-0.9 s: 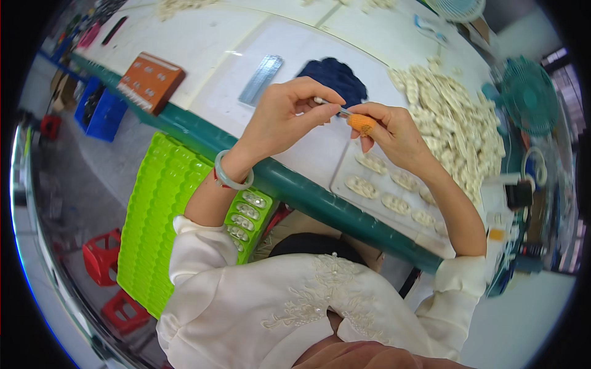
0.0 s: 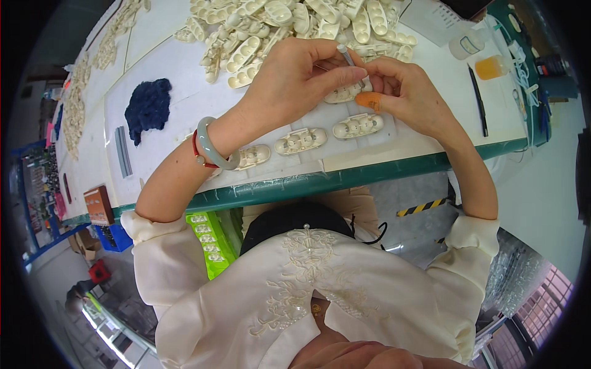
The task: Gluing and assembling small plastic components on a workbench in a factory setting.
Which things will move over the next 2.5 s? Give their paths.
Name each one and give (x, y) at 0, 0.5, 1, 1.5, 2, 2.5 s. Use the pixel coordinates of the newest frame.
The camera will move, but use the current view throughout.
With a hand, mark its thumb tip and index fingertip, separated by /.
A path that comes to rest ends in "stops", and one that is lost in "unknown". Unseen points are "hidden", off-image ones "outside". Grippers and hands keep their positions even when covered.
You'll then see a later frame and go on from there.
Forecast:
left hand: (351, 79)/(350, 72) (347, 80)/(344, 77) (354, 84)/(358, 73) (348, 67)/(345, 59) (340, 70)/(335, 62) (342, 84)/(340, 73)
right hand: (364, 103)/(359, 82) (361, 103)/(354, 84) (368, 80)/(354, 69) (361, 81)/(362, 82) (359, 81)/(356, 79) (381, 79)/(367, 79)

